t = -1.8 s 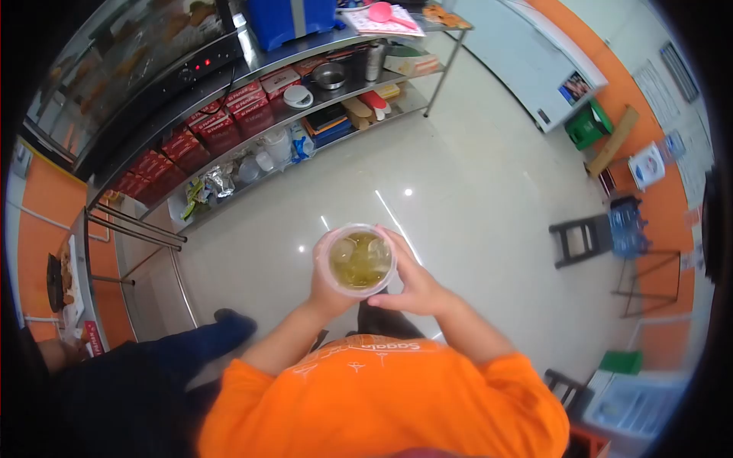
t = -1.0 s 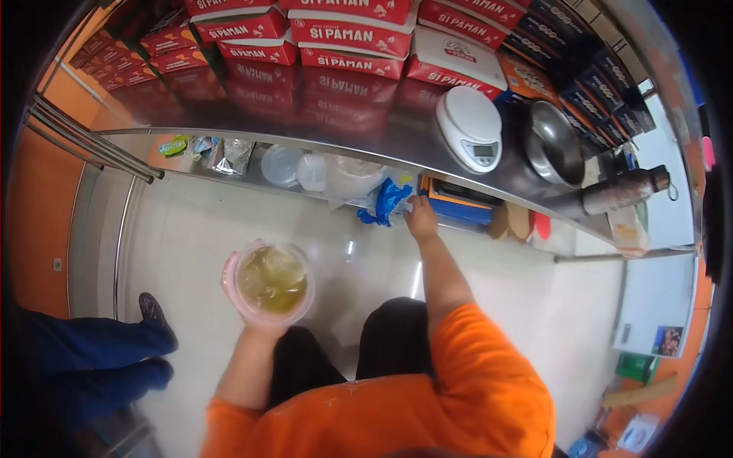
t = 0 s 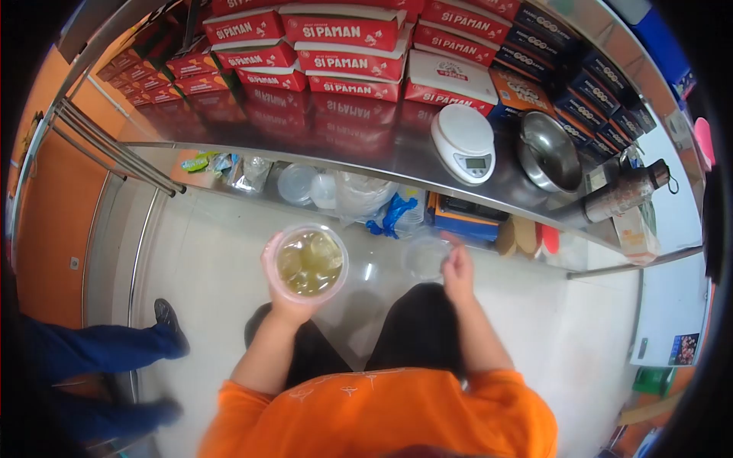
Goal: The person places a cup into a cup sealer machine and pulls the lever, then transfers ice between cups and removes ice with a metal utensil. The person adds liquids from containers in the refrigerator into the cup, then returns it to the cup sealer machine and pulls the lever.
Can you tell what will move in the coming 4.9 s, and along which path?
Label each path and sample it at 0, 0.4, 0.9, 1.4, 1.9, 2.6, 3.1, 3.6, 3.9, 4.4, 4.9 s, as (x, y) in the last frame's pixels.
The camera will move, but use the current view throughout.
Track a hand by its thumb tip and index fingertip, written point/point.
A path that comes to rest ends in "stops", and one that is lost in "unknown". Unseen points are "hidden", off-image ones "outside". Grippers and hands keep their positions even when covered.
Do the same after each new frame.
clear plastic cup with green syrup: (310, 262) (353, 196) hidden hidden hidden hidden hidden hidden hidden hidden hidden
clear plastic cup: (427, 259) (468, 392) hidden hidden hidden hidden hidden hidden hidden hidden hidden
left hand: (337, 285)/(279, 236) (398, 275)/(322, 114) unknown
right hand: (444, 261)/(448, 260) (476, 377)/(459, 376) unknown

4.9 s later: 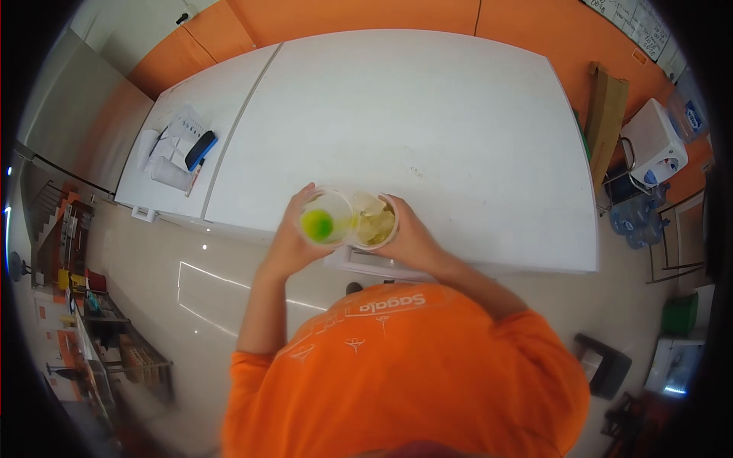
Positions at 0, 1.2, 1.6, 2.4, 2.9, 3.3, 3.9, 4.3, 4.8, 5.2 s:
clear plastic cup with green syrup: (326, 219) (338, 233) (353, 239) (296, 215) (311, 241) (312, 203) (351, 183) (313, 185) (329, 202) (331, 211)
clear plastic cup: (372, 221) (374, 237) (385, 231) (409, 205) (389, 217) (375, 214) (382, 213) (384, 211) (377, 202) (367, 208)
left hand: (339, 246)/(310, 183) (355, 255)/(323, 207) (367, 261)/(341, 214) (329, 235)/(278, 186) (329, 261)/(285, 210) (321, 228)/(293, 162) (349, 197)/(388, 179) (320, 212)/(298, 155) (339, 217)/(304, 184) (343, 227)/(310, 187)
right hand: (369, 247)/(380, 198) (386, 266)/(371, 213) (393, 260)/(385, 207) (397, 234)/(414, 179) (381, 250)/(394, 188) (369, 247)/(383, 189) (373, 239)/(388, 186) (378, 239)/(392, 183) (376, 227)/(382, 176) (373, 232)/(369, 181)

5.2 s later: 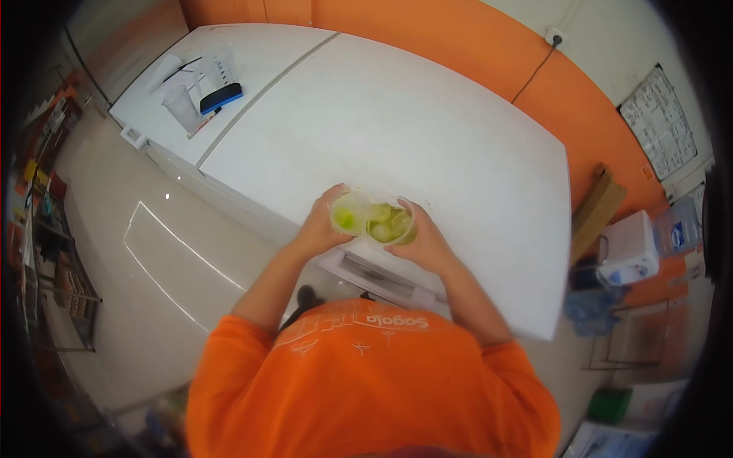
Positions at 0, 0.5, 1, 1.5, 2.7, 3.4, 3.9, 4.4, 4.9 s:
clear plastic cup with green syrup: (349, 213) (347, 212) (356, 216) (329, 204) (362, 187) (397, 208) (406, 210) (402, 210) (364, 206)
clear plastic cup: (391, 223) (393, 221) (395, 219) (409, 215) (401, 233) (405, 230) (410, 231) (412, 236) (426, 236)
left hand: (354, 232)/(338, 182) (355, 238)/(342, 184) (359, 239)/(350, 187) (340, 230)/(315, 179) (348, 193)/(363, 155) (379, 205)/(410, 181) (389, 203)/(418, 186) (387, 211)/(415, 182) (366, 226)/(353, 174)

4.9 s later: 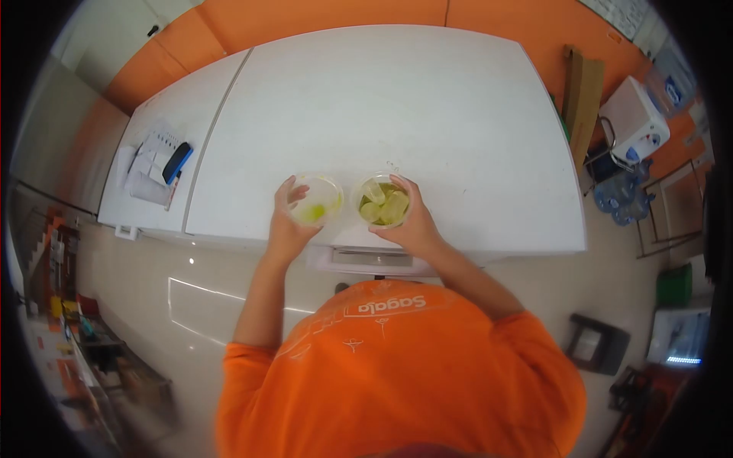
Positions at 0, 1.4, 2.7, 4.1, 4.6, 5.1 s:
clear plastic cup with green syrup: (315, 202) (298, 145) (274, 167) hidden (282, 171) (282, 171)
clear plastic cup: (384, 203) (348, 183) (363, 137) (249, 156) (538, 444) hidden
left hand: (325, 218)/(290, 178) (273, 167)/(300, 114) (291, 183)/(257, 170) (268, 185)/(245, 126) (485, 418)/(562, 337) unknown
right hand: (372, 231)/(390, 179) (341, 211)/(355, 154) (355, 165)/(360, 110) (233, 184)/(228, 111) outside/(605, 414) unknown

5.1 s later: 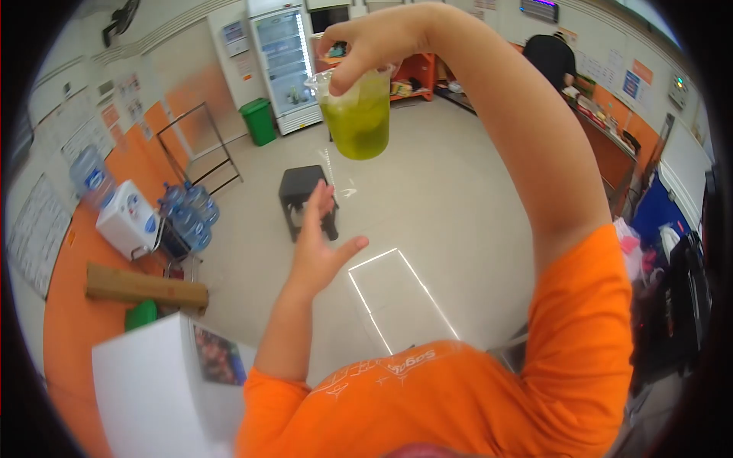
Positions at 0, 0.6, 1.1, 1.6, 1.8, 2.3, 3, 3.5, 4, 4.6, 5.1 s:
clear plastic cup: (355, 110) (417, 101) (563, 232) (606, 265) (613, 279) (643, 365) hidden hidden hidden hidden hidden
left hand: (366, 240)/(317, 183) (437, 125)/(426, 92) (559, 255)/(569, 220) (597, 282)/(615, 260) (603, 291)/(624, 276) (631, 379)/(654, 356) unknown
right hand: (335, 96)/(327, 57) (415, 112)/(428, 82) (529, 329)/(538, 332) (567, 346)/(569, 351) (583, 346)/(583, 350) (642, 404)/(646, 407) unknown

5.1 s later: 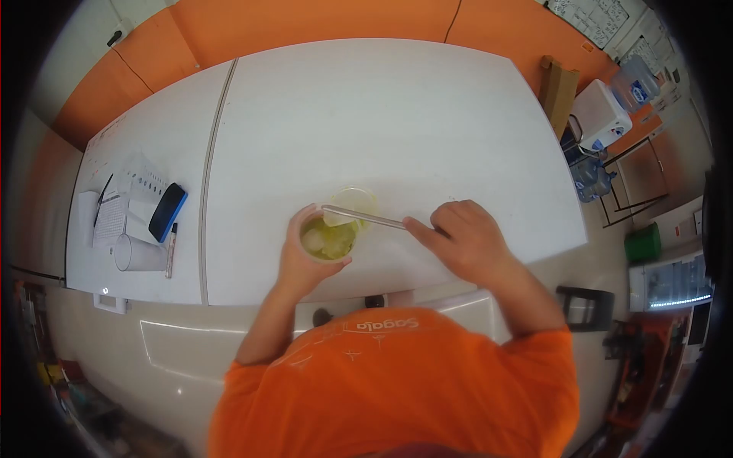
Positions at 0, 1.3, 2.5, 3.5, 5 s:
clear plastic cup with green syrup: (356, 206) (356, 206) (421, 170) hidden hidden
clear plastic cup: (328, 236) (315, 214) (316, 234) outside (662, 378)
metal tongs: (378, 220) (507, 171) (473, 184) hidden hidden
left hand: (348, 258)/(314, 207) (338, 232)/(298, 190) (341, 251)/(294, 210) (573, 429)/(588, 410) (657, 386)/(665, 372)
right hand: (438, 235)/(416, 222) (499, 204)/(501, 198) (435, 149)/(436, 153) unknown

